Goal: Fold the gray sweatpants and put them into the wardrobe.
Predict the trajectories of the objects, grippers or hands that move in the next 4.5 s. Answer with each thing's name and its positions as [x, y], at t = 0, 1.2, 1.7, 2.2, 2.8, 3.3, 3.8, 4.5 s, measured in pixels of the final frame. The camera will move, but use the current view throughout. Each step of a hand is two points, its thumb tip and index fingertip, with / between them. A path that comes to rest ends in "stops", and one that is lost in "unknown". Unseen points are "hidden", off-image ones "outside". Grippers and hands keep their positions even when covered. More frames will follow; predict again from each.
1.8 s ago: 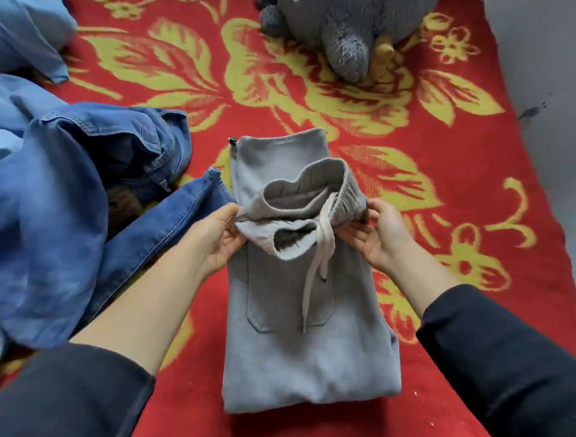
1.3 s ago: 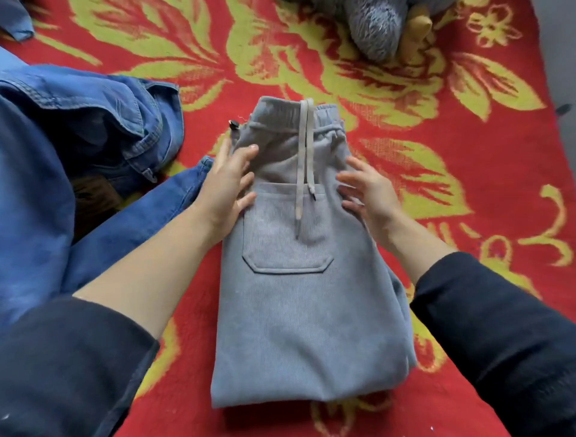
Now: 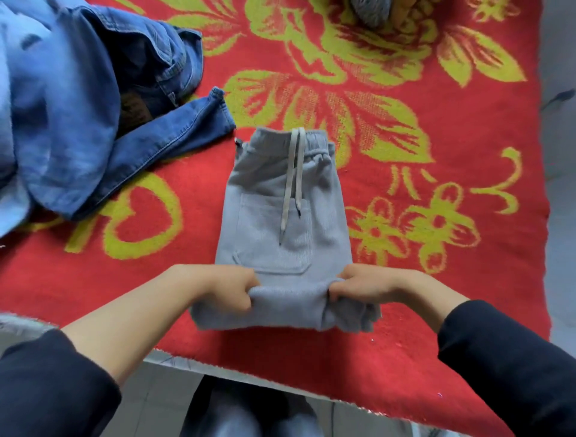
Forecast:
gray sweatpants: [284, 243] [288, 241] [284, 252] [151, 335] outside outside outside outside
left hand: [239, 303]/[243, 305] [283, 206]/[284, 186] [276, 217]/[271, 204] [153, 334]/[145, 304] outside outside outside outside
right hand: [330, 293]/[345, 311] [316, 209]/[299, 178] [311, 226]/[307, 208] [210, 291]/[202, 272] outside outside outside outside

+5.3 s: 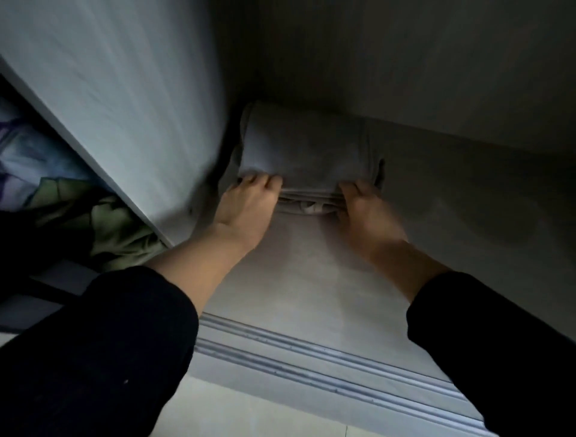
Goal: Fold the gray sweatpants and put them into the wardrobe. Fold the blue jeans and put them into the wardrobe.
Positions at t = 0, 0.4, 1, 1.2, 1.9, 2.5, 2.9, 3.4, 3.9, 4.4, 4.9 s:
gray sweatpants: [308, 158] [304, 133] [302, 129] [302, 129] [302, 129] hidden hidden hidden hidden hidden hidden
left hand: [258, 204]/[274, 182] [276, 198]/[277, 148] unknown
right hand: [339, 208]/[339, 182] [332, 208]/[336, 156] unknown

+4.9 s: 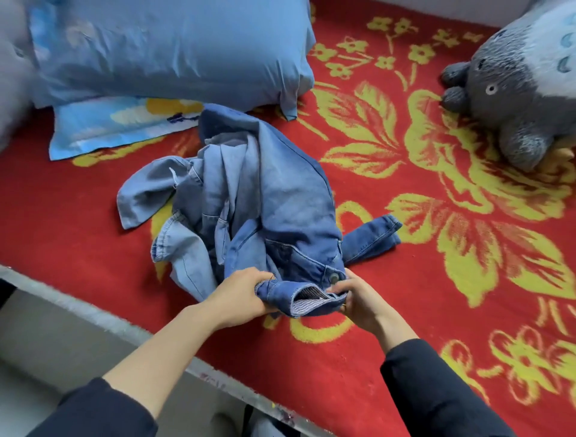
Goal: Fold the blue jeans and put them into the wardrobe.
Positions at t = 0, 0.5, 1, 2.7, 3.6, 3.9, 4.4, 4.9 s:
darker blue jeans: [297, 243] [276, 285] outside hidden [428, 348] [421, 348] [415, 354] [413, 357]
left hand: [284, 308]/[274, 295] [162, 413]/[202, 386] unknown
right hand: [327, 294]/[320, 273] [339, 290]/[345, 291] unknown

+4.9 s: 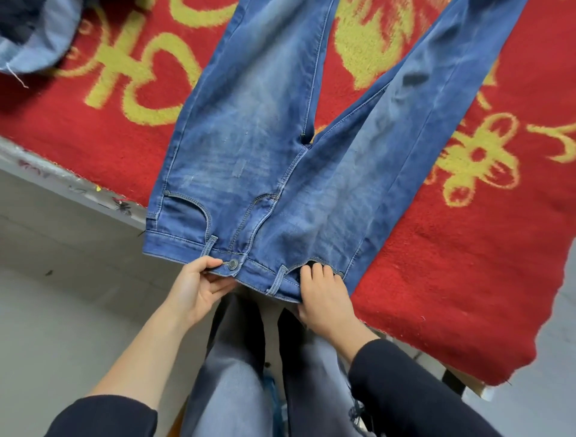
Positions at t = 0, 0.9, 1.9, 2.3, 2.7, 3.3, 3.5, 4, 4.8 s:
darker blue jeans: [292, 167] [299, 168] [307, 171] [266, 131] [271, 115] [270, 111] [289, 91] [309, 56] [302, 33]
left hand: [221, 263]/[227, 260] [313, 266]/[308, 230] [321, 265]/[327, 257] [166, 204]/[189, 194] [169, 204]/[155, 201] [202, 95]/[200, 68] [262, 61]/[267, 10] outside outside
right hand: [308, 312]/[309, 288] [384, 218]/[388, 228] [401, 165]/[407, 164] [246, 38]/[259, 33] [210, 136]/[215, 129] [299, 31]/[310, 39] [352, 14]/[358, 35] outside outside

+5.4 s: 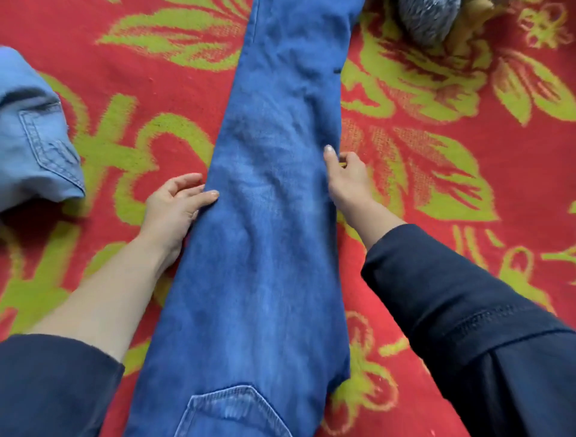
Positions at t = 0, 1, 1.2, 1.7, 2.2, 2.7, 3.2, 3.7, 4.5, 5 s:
darker blue jeans: [265, 234] [260, 363] outside outside [290, 318] [289, 232] [288, 215] [296, 229] [320, 407] [307, 357]
left hand: [216, 195]/[205, 178] outside outside outside [212, 213]/[239, 224] [240, 81]/[239, 83] [263, 398]/[272, 329] [223, 358]/[251, 339] [237, 387]/[235, 368] [302, 306]/[287, 233]
right hand: [323, 150]/[326, 166] outside outside outside [405, 282]/[369, 271] [360, 149]/[349, 149] [312, 397]/[311, 335] [342, 369]/[352, 372] [395, 387]/[382, 364] [320, 318]/[321, 230]

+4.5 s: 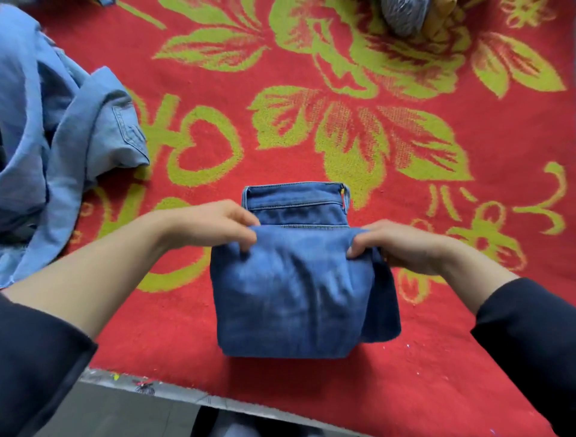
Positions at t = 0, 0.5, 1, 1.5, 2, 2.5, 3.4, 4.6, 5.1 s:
darker blue jeans: [301, 275] [301, 266] [298, 294] [286, 404] outside outside outside outside outside
left hand: [248, 247]/[249, 253] [297, 231]/[287, 182] [287, 256]/[275, 228] [255, 374]/[240, 348] outside outside outside outside outside
right hand: [348, 260]/[345, 255] [310, 240]/[311, 179] [308, 256]/[309, 230] [282, 371]/[277, 341] outside outside outside outside outside

